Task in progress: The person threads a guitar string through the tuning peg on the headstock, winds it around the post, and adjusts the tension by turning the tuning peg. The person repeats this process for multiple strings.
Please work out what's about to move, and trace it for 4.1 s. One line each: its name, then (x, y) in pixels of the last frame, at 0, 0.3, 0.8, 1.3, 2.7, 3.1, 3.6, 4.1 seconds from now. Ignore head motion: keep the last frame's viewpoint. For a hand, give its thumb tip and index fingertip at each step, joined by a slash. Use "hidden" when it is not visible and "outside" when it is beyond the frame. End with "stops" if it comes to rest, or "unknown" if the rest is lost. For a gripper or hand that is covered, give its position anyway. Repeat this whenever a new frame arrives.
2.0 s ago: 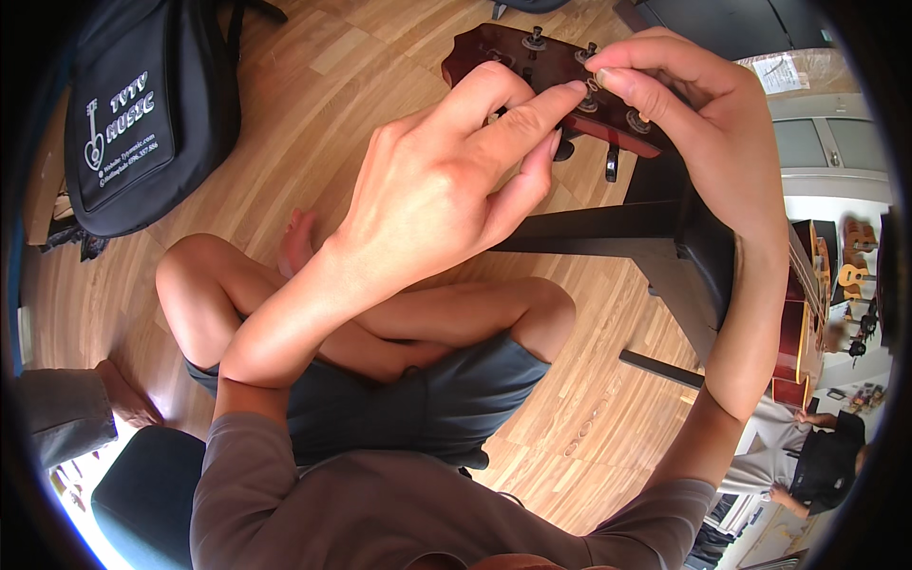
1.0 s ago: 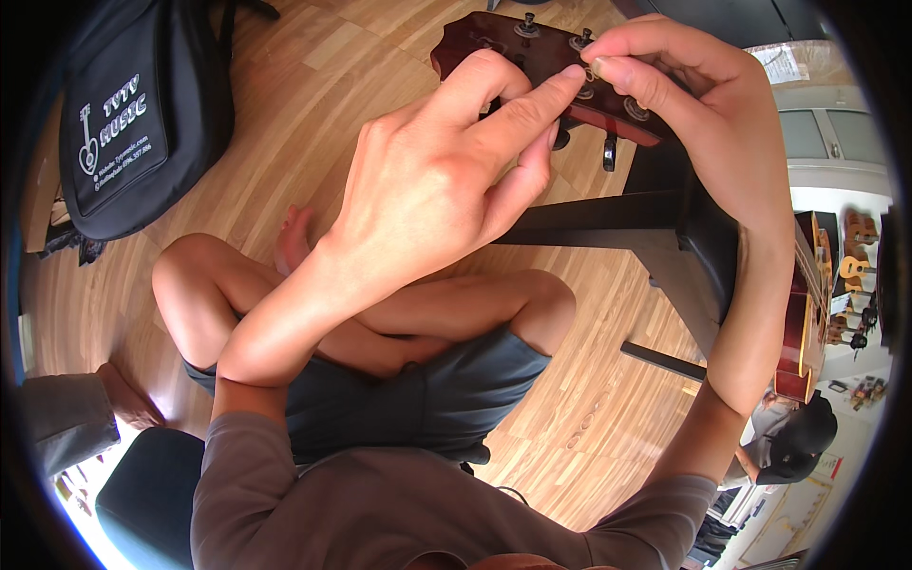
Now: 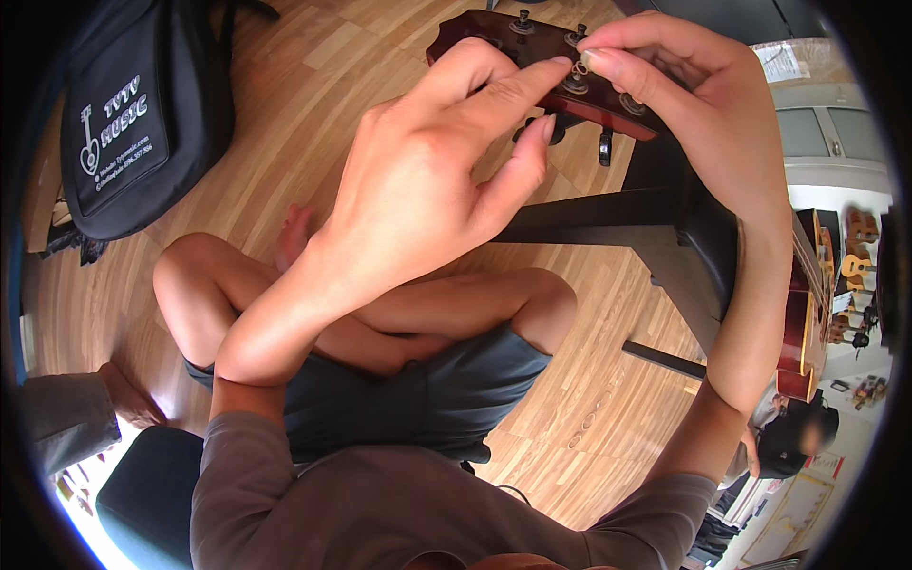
left hand: (526, 124)/(571, 69) (523, 125)/(570, 72) (526, 129)/(567, 76) (532, 147)/(557, 91) (533, 161)/(539, 123) unknown
right hand: (605, 58)/(591, 43) (596, 56)/(588, 48) (611, 68)/(595, 50) (607, 66)/(591, 39) (614, 88)/(590, 63) (614, 81)/(594, 45) (618, 73)/(601, 43) (616, 80)/(594, 50)

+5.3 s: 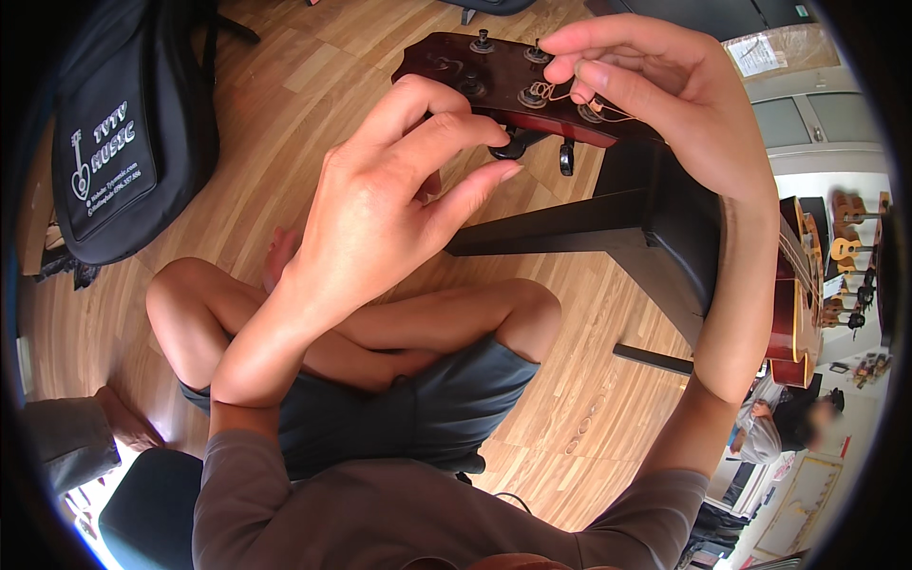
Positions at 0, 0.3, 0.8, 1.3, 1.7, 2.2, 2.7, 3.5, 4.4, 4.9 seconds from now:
bronze guitar string: (546, 93) (545, 91) (541, 93) (530, 111) (548, 61) (543, 77) (546, 92) stops
left hand: (494, 172)/(493, 139) (504, 181)/(487, 146) (504, 167)/(476, 154) (519, 170)/(471, 136) (510, 158)/(478, 132) (506, 111)/(513, 72) (499, 127)/(526, 87) (497, 148)/(528, 90) (496, 157)/(526, 84) (498, 154)/(535, 90)
right hand: (588, 72)/(550, 47) (580, 99)/(545, 53) (576, 113)/(564, 89) (564, 116)/(552, 96) (580, 61)/(566, 49) (574, 85)/(559, 61) (576, 104)/(559, 61) (580, 98)/(566, 63) (583, 94)/(563, 64) (583, 91)/(562, 58)

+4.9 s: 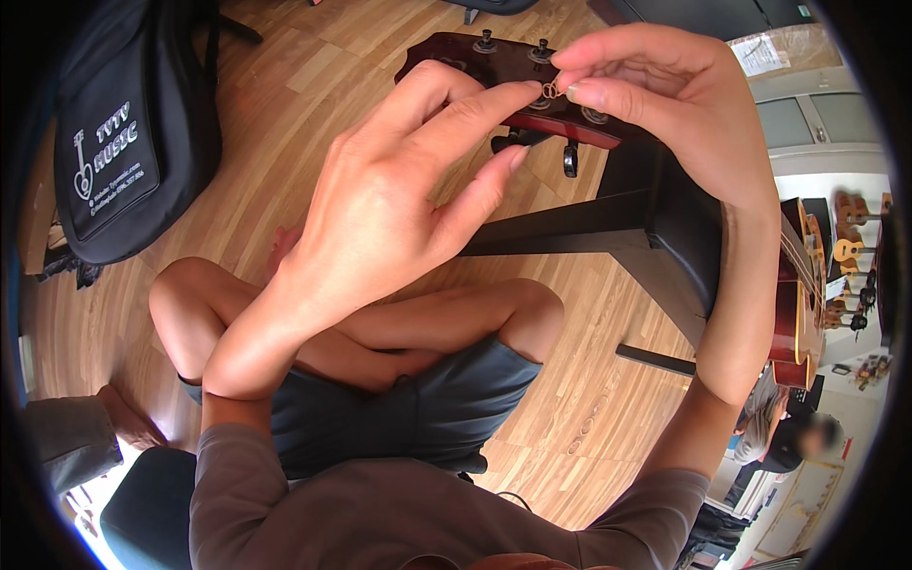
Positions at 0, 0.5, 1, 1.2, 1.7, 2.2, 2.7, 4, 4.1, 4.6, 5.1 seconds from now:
bronze guitar string: (550, 90) (545, 98) (549, 95) (547, 93) (550, 87) (548, 46) (542, 73) (536, 67) stops
left hand: (502, 155)/(539, 92) (497, 159)/(533, 98) (497, 160)/(532, 97) (500, 159)/(536, 96) (504, 156)/(537, 95) (508, 145)/(535, 84) (501, 103)/(515, 69) (509, 82)/(503, 69) (512, 87)/(505, 66) (495, 95)/(512, 65) (505, 93)/(519, 63)
right hand: (587, 92)/(566, 59) (580, 101)/(562, 67) (580, 94)/(567, 61) (574, 93)/(558, 74) (575, 77)/(565, 67) (563, 42)/(555, 47) (557, 65)/(542, 57) (567, 63)/(553, 62) (565, 61)/(551, 62) (564, 55)/(543, 49) (558, 56)/(541, 48)

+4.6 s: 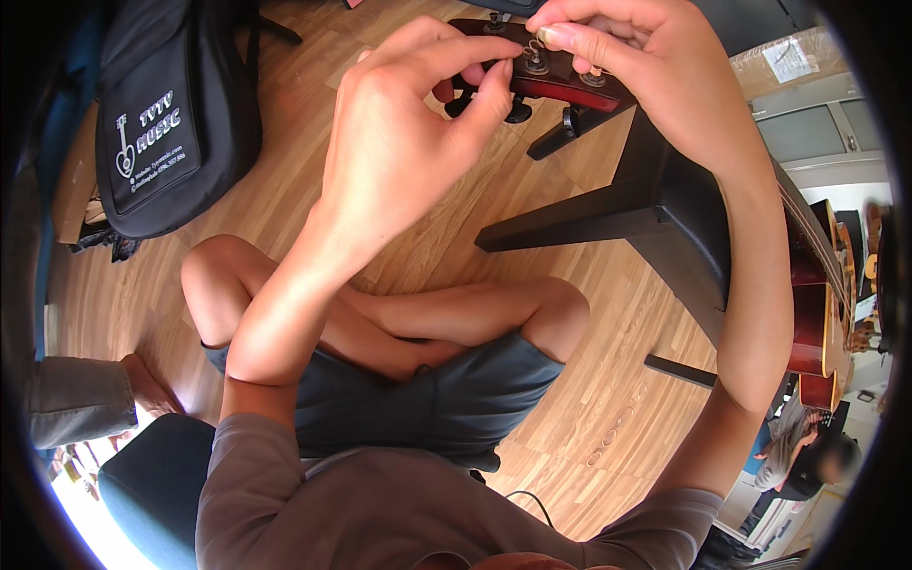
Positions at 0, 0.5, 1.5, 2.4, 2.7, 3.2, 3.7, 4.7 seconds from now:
bronze guitar string: (533, 48) (535, 49) (540, 48) (548, 55) (539, 51) (538, 51) (544, 49) (557, 39)
left hand: (500, 76)/(513, 49) (508, 74)/(520, 46) (511, 90)/(529, 61) (524, 80)/(534, 50) (523, 79)/(528, 51) (525, 76)/(525, 57) (534, 75)/(530, 54) (536, 66)/(534, 54)
right hand: (554, 32)/(539, 32) (550, 34)/(538, 31) (553, 34)/(531, 23) (579, 59)/(566, 52) (561, 48)/(559, 38) (566, 50)/(555, 41) (568, 48)/(564, 44) outside/(628, 37)

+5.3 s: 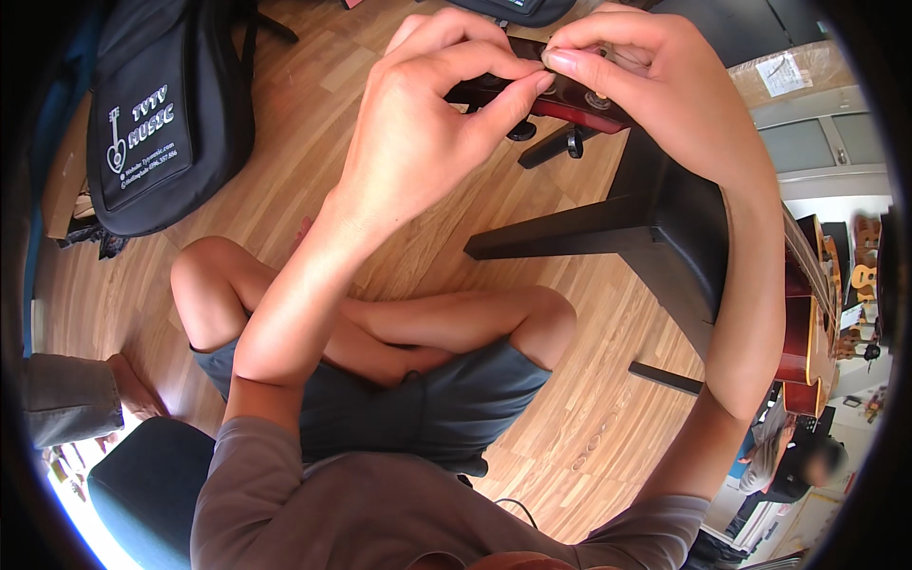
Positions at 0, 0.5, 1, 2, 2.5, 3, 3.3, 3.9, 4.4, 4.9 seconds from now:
left hand: (528, 88)/(529, 68) (517, 87)/(526, 70) (519, 86)/(525, 72) (519, 79)/(521, 66) (529, 88)/(529, 70) (518, 88)/(523, 71) (521, 87)/(522, 69) (518, 85)/(519, 68) (439, 85)/(422, 78) (511, 147)/(494, 129)
right hand: (565, 61)/(556, 56) (565, 71)/(584, 90) (562, 70)/(605, 91) (588, 76)/(642, 91) (548, 62)/(656, 87) (574, 73)/(611, 92) (571, 77)/(603, 97) (566, 72)/(604, 96) (562, 66)/(618, 82) (575, 72)/(627, 80)

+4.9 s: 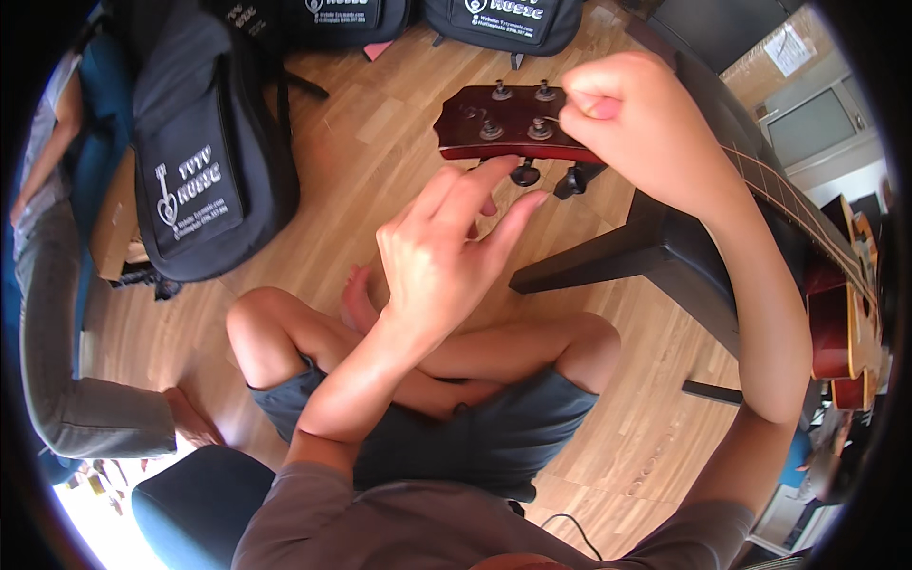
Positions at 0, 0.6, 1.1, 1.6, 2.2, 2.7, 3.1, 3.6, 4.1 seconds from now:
bronze guitar string: (551, 120) (564, 123) (571, 121) (566, 122) (563, 123) (559, 127) (555, 127) stops
left hand: (526, 191)/(507, 177) (527, 187)/(544, 165) (534, 180)/(531, 165) (527, 189)/(523, 169) (524, 192)/(532, 177) (522, 172)/(531, 163) (531, 189)/(517, 172) (522, 198)/(521, 173) (521, 199)/(530, 173)
right hand: (571, 111)/(619, 108) (578, 105)/(633, 106) (587, 106)/(640, 107) (577, 104)/(636, 107) (575, 105)/(631, 106) (578, 122)/(622, 118) (577, 125)/(616, 126) (575, 120)/(610, 125) (577, 119)/(618, 118)

